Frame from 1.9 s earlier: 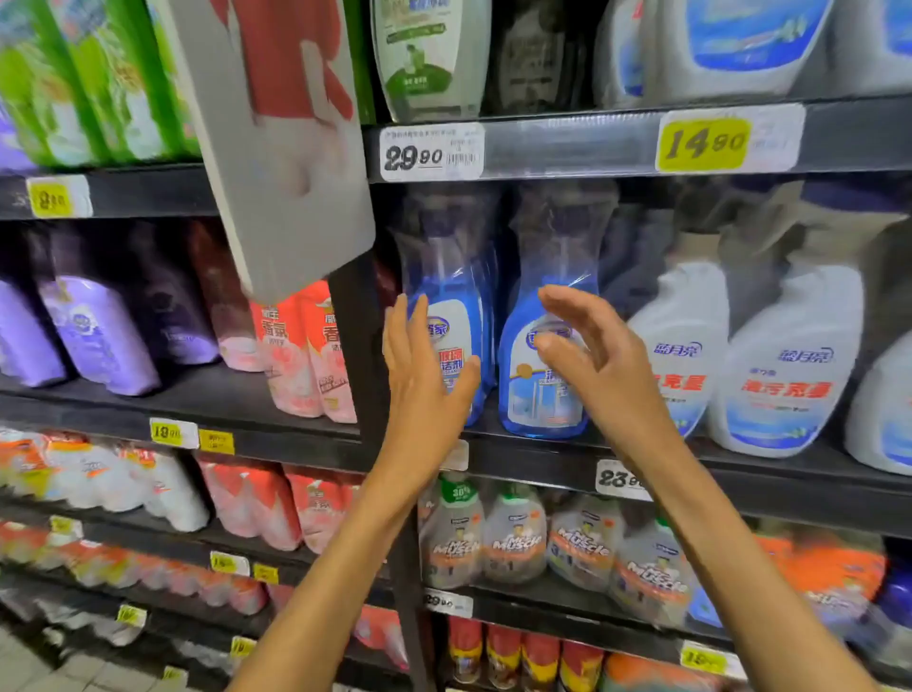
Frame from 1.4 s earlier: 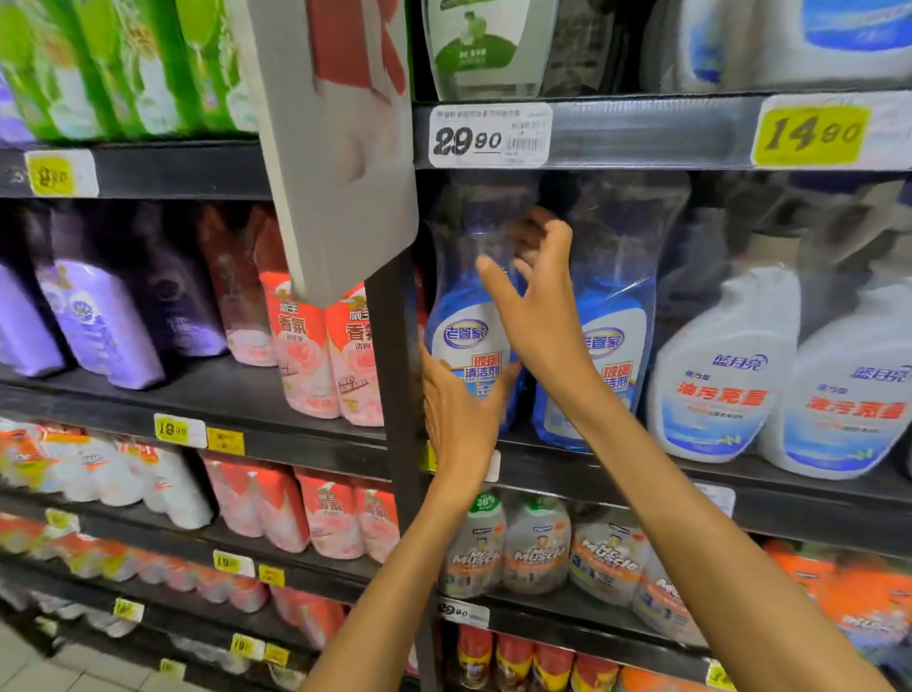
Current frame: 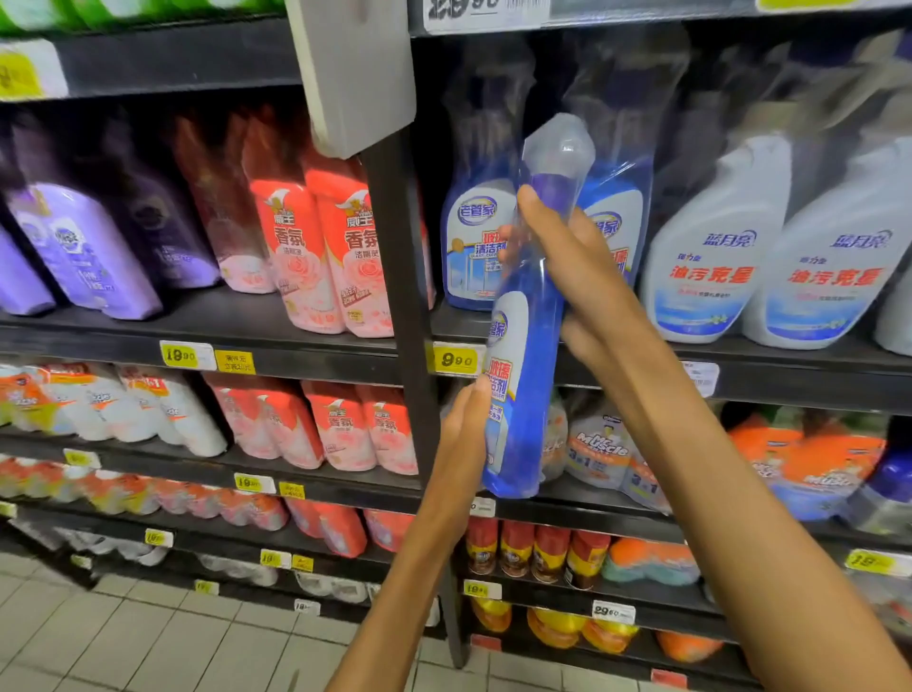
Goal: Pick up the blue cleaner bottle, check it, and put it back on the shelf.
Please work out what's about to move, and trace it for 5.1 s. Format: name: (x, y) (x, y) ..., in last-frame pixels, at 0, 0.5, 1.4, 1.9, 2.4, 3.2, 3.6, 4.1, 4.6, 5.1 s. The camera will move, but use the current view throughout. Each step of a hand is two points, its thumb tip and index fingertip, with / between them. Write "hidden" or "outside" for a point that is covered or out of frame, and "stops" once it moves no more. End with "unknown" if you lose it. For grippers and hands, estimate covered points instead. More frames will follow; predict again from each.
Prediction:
blue glass cleaner spray bottle: (532, 317) (539, 320) (545, 327) (542, 337) (536, 326) (528, 322) (548, 293) (558, 297) (567, 308) (551, 323)
left hand: (493, 378)/(517, 385) (510, 450)/(528, 455) (489, 370)/(526, 365) (505, 380)/(550, 378) (488, 350)/(546, 340) (515, 369)/(544, 362) (517, 369)/(514, 362) (511, 372)/(499, 343) (579, 410)/(522, 332) (567, 466)/(574, 394)
right hand: (514, 193)/(509, 211) (541, 218)/(524, 220) (510, 216)/(541, 224) (534, 206)/(499, 238) (514, 212)/(494, 243) (514, 191)/(481, 225) (544, 231)/(526, 222) (560, 306)/(547, 247) (539, 220)/(535, 212) (564, 213)/(502, 229)

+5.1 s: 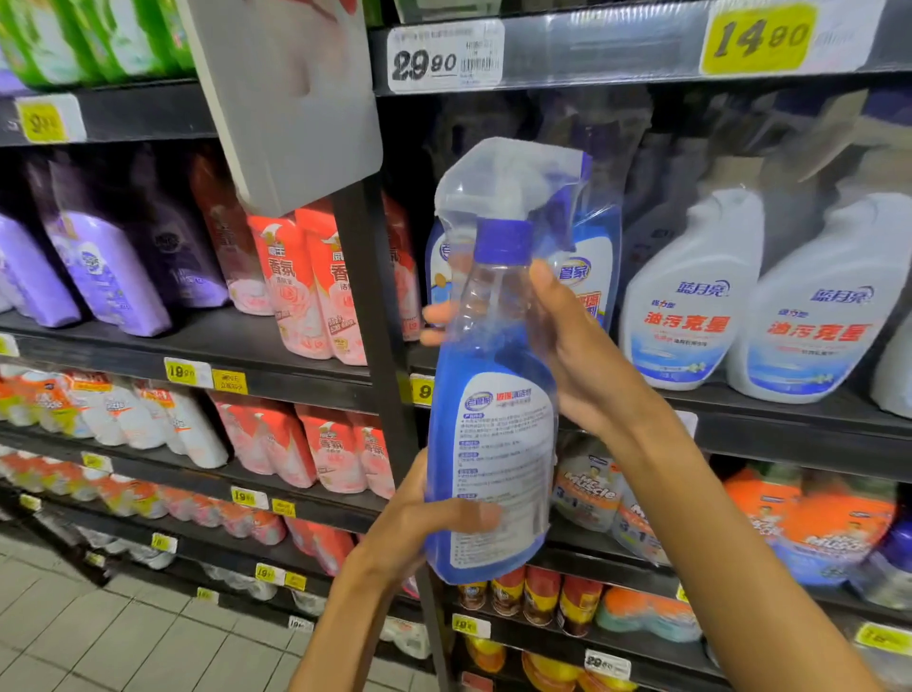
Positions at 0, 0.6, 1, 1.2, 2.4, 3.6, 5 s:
blue glass cleaner spray bottle: (494, 371) (502, 343) (480, 362) (452, 333) (460, 254) stops
blue glass cleaner spray bottle: (594, 243) (594, 243) (594, 243) (594, 243) (594, 243) (569, 250) (582, 325)
left hand: (504, 516)/(518, 443) (452, 395)/(505, 412) (501, 447)/(486, 401) (471, 413)/(475, 381) (448, 307)/(424, 289) (549, 346)/(515, 299) (539, 407)/(575, 428)
right hand: (505, 265)/(457, 275) (524, 235)/(450, 244) (445, 267)/(463, 270) (447, 255)/(443, 245) (469, 192)/(481, 194) (581, 220)/(597, 213) (608, 196)/(559, 224)

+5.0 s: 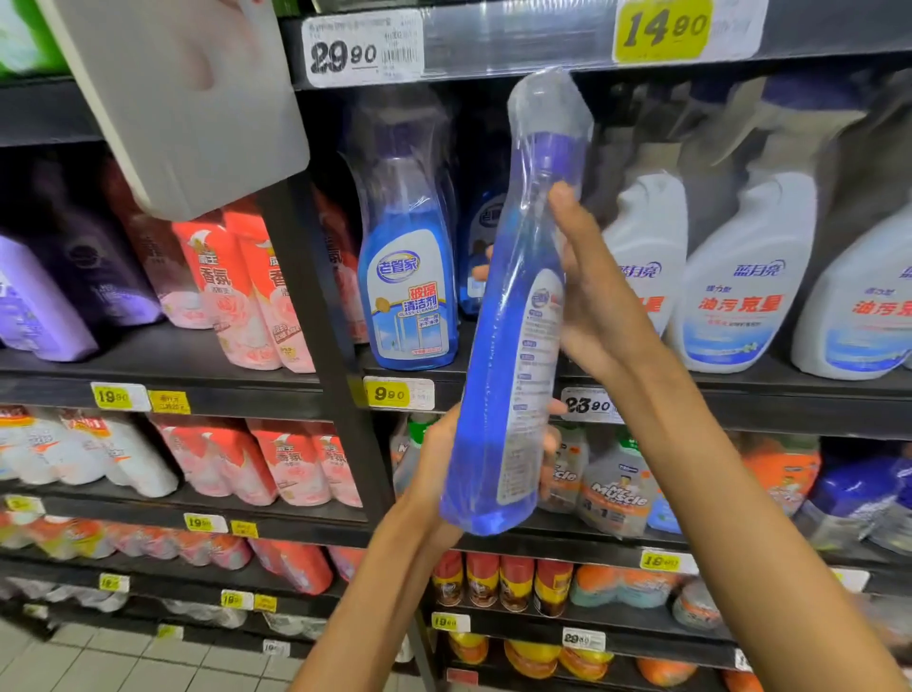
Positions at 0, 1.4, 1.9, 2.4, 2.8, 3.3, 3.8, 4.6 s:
blue glass cleaner spray bottle: (519, 314) (523, 333) (522, 343) (537, 363) (518, 336) (523, 315) (563, 321) (550, 312)
left hand: (492, 399)/(529, 415) (492, 425)/(512, 448) (457, 352)/(532, 351) (487, 368)/(544, 386) (533, 439)/(541, 402) (512, 426)/(498, 371) (523, 421)/(519, 384) (531, 434)/(528, 398)
right hand: (536, 185)/(493, 214) (525, 223)/(497, 264) (524, 226)/(505, 270) (519, 265)/(494, 287) (511, 229)/(493, 251) (533, 327)/(526, 275) (547, 251)/(512, 227) (537, 248)/(523, 225)

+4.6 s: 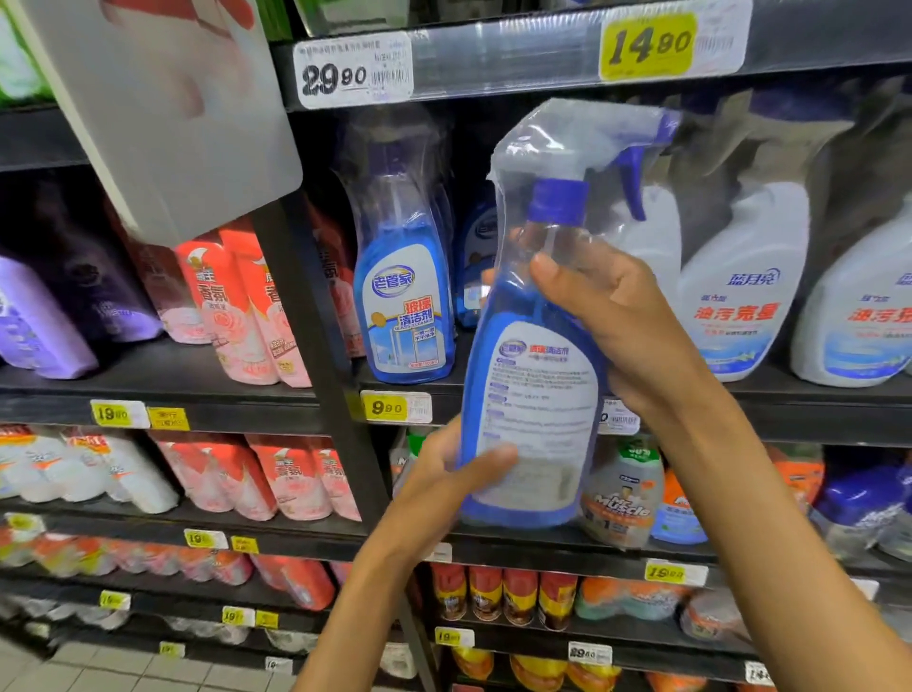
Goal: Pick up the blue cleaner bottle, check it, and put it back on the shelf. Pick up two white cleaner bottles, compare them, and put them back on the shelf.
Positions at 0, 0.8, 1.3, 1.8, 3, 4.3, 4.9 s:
blue glass cleaner spray bottle: (542, 328) (540, 329) (508, 296) (512, 264) (509, 260) stops
left hand: (525, 450)/(524, 411) (522, 428)/(511, 383) (505, 378)/(507, 353) (495, 329)/(470, 308) (503, 371)/(459, 338) (619, 292)/(583, 235) (648, 281)/(598, 245)
right hand: (528, 263)/(514, 241) (517, 253)/(535, 244) (527, 213)/(514, 209) (535, 181)/(531, 178) (501, 264)/(547, 208) (745, 242)/(799, 210) (753, 272)/(798, 226)

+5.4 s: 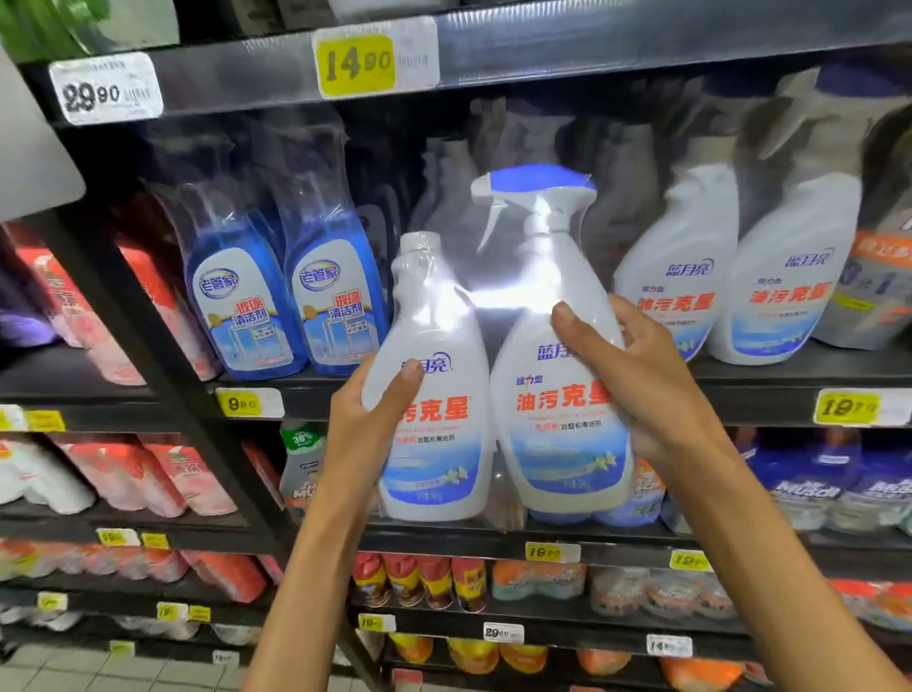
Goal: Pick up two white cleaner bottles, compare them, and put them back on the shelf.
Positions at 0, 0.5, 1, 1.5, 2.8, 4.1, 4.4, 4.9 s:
twin pack of white cleaner bottles: (493, 364) (485, 399) (485, 382) (481, 357) (504, 394) (490, 392) (486, 346) (500, 353)
left hand: (426, 367)/(423, 354) (360, 352)/(394, 356) (369, 365)/(409, 350) (371, 349)/(397, 334) (404, 474)/(407, 399) (374, 394)/(408, 383) (384, 367)/(419, 377) unknown
right hand: (558, 308)/(556, 301) (555, 352)/(529, 355) (579, 340)/(559, 338) (573, 330)/(553, 319) (551, 465)/(539, 366) (567, 362)/(556, 345) (567, 320)/(563, 282) (568, 269)/(523, 275)

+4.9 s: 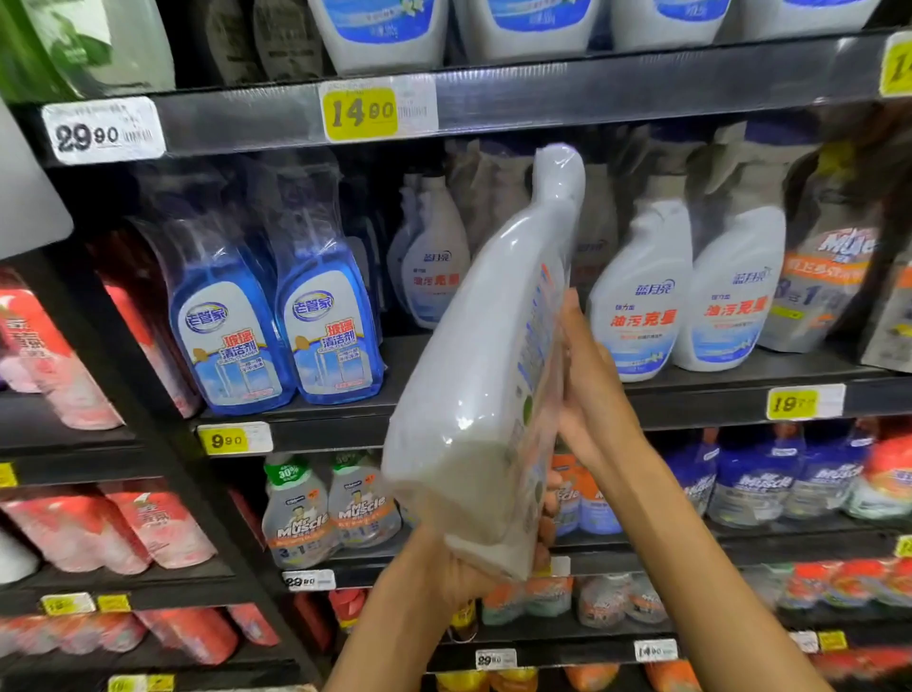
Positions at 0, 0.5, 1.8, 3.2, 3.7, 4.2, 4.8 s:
twin pack of white cleaner bottles: (499, 371) (527, 345) (501, 368) (491, 388) (521, 395) (549, 402) (494, 373)
right hand: (561, 291)/(518, 299) (597, 256)/(625, 241) (563, 420)/(541, 371) (547, 369)/(540, 351) unknown

